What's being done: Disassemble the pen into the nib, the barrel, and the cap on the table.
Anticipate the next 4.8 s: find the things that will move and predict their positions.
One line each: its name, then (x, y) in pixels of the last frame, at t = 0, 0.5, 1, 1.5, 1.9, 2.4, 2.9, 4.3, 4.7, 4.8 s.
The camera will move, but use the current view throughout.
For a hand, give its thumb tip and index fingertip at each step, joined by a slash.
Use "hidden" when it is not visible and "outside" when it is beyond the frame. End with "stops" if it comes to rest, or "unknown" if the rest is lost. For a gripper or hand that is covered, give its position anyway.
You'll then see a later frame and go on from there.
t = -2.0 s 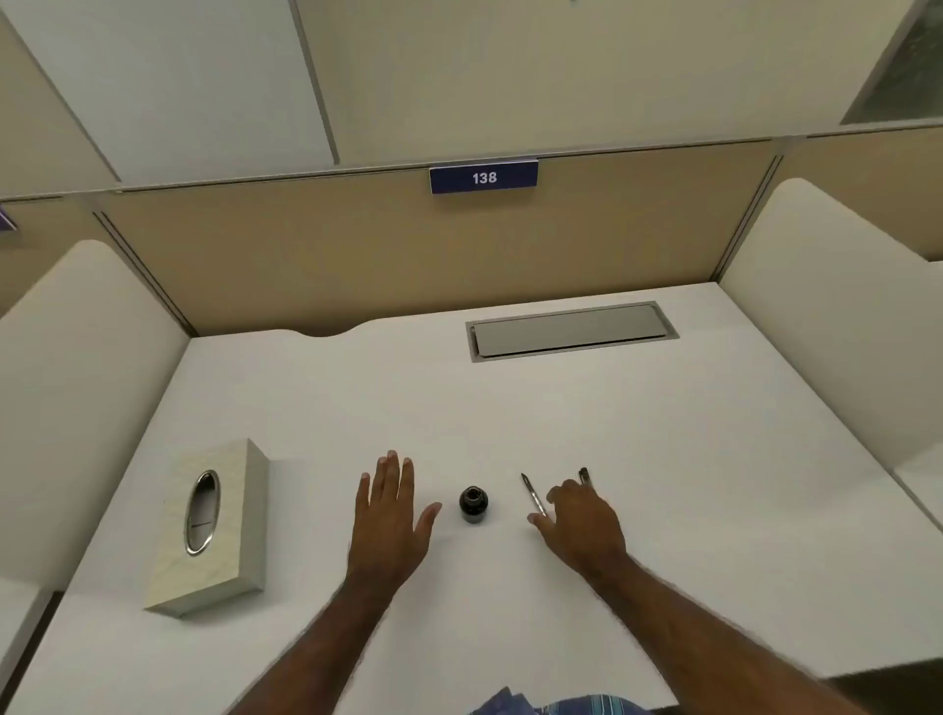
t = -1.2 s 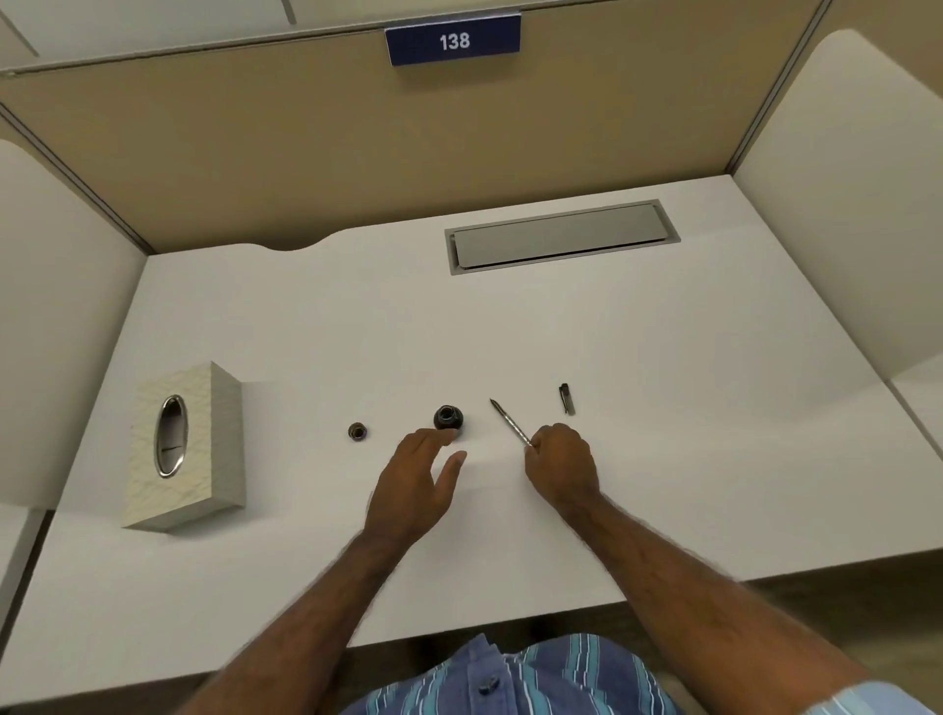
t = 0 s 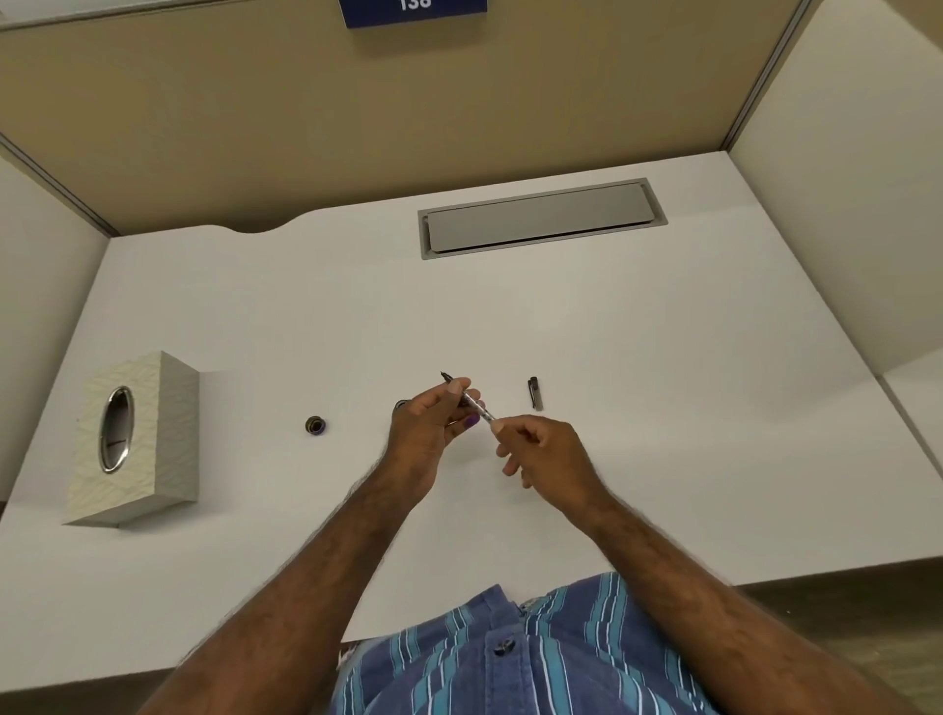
silver pen barrel: (486, 414) (493, 408) (493, 404) (504, 405) (503, 405) (504, 410) (506, 414) (496, 416) stops
right hand: (498, 425)/(494, 432) (507, 418)/(503, 421) (507, 404)/(498, 421) (519, 392)/(508, 412) (518, 397)/(509, 406) (515, 403)/(507, 407) (515, 407)/(500, 418) (509, 422)/(501, 419) stops

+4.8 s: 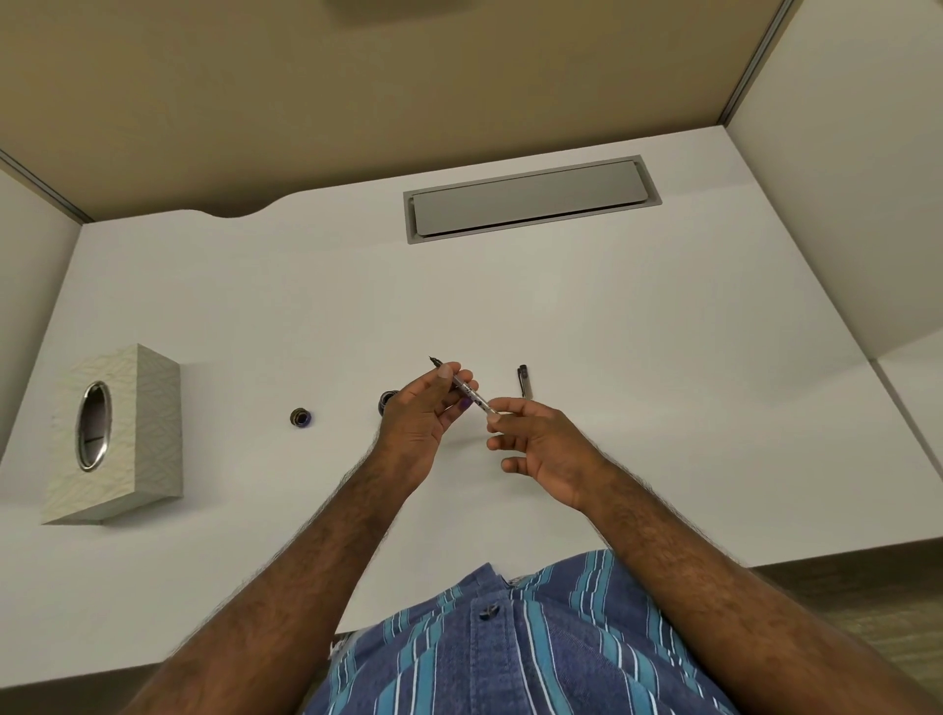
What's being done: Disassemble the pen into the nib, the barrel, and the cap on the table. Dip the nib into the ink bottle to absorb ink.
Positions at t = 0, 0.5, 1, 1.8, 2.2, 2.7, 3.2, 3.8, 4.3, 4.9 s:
pen nib section with red-tipped converter: (452, 377) (451, 379) (449, 378) (438, 391) (431, 395) (421, 393) (402, 395) (391, 389) (402, 401) (389, 397)
silver pen barrel: (482, 404) (485, 406) (507, 418) (493, 404) (488, 396) (491, 389) (494, 385) (494, 385) (494, 385) hidden
left hand: (447, 373)/(460, 372) (444, 374)/(458, 373) (433, 368)/(445, 367) (419, 379)/(430, 378) (413, 384)/(425, 383) (401, 383)/(414, 382) (385, 385)/(401, 384) (357, 389)/(374, 391) (360, 411)/(355, 390) (385, 413)/(383, 384)
right hand: (491, 417)/(487, 408) (500, 414)/(490, 415) (520, 424)/(510, 425) (503, 412)/(504, 419) (490, 407)/(499, 418) (486, 398)/(496, 407) (439, 405)/(437, 411) (422, 407)/(424, 411) (429, 410)/(430, 421) (413, 396)/(410, 394)

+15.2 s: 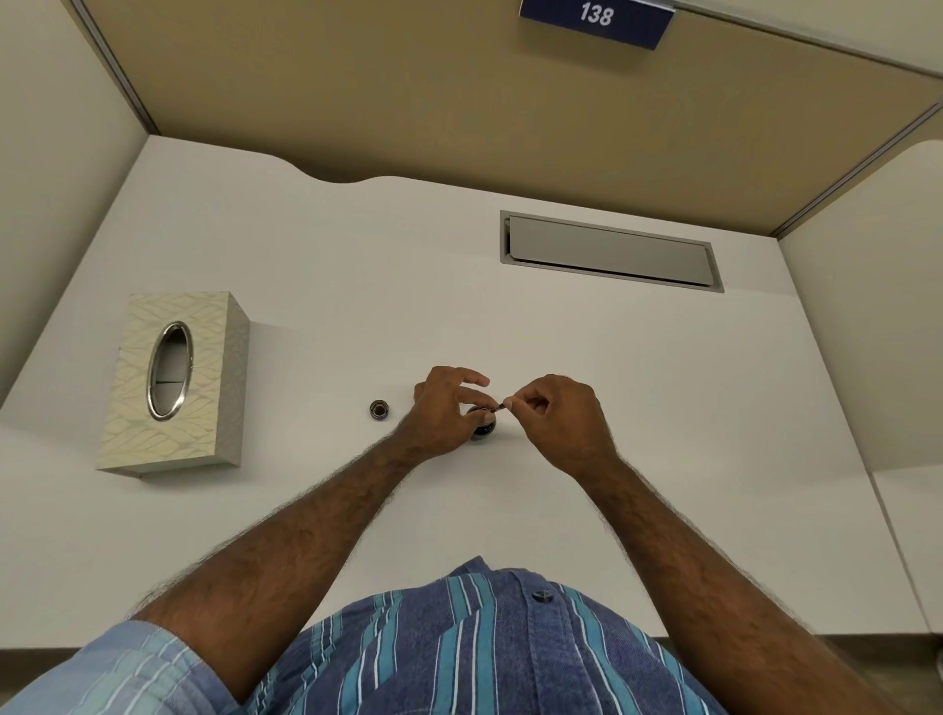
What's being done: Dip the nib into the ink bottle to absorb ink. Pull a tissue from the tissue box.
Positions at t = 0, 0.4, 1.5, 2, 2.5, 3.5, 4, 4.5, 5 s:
left hand: (490, 414)/(493, 405) (491, 415)/(494, 407) (490, 412)/(494, 405) (491, 412)/(491, 388) (449, 376)/(449, 362) (188, 354)/(186, 347) (165, 377)/(169, 366) (168, 364)/(172, 366) (164, 365)/(172, 367)

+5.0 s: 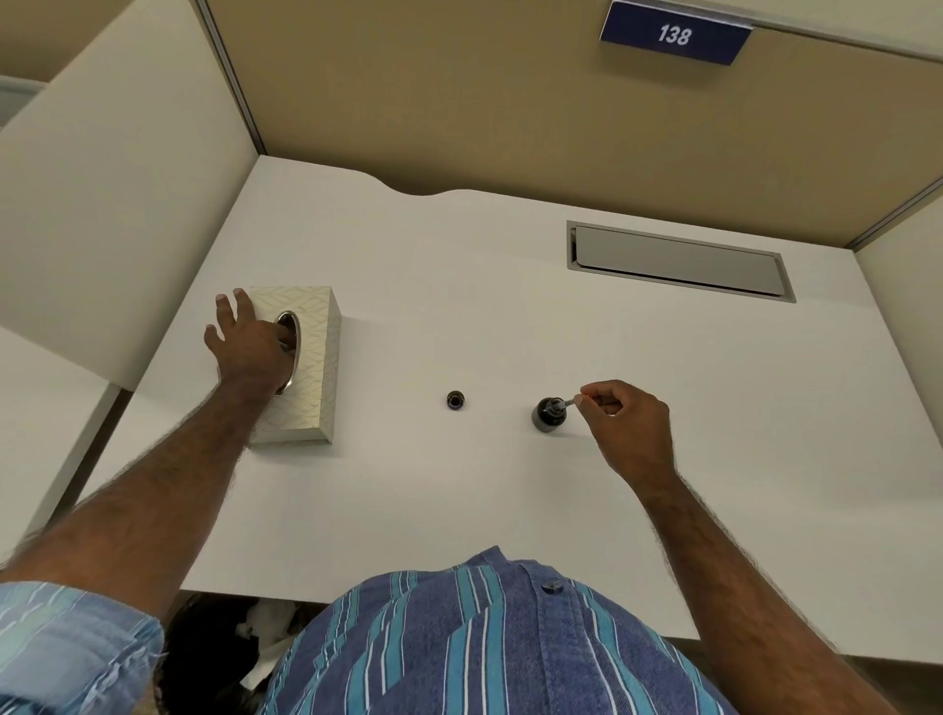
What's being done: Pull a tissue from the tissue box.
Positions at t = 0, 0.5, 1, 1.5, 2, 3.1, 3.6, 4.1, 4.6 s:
white tissue: hidden hidden (286, 345) (277, 344) (277, 343) (290, 291) (418, 379) (452, 448) (453, 448)
left hand: (276, 348)/(281, 352) (280, 344)/(275, 343) (286, 343)/(276, 339) (272, 325)/(269, 336) (265, 314)/(268, 320) (245, 279)/(260, 268) (386, 358)/(394, 347) (424, 409)/(431, 412) (437, 431)/(435, 417)

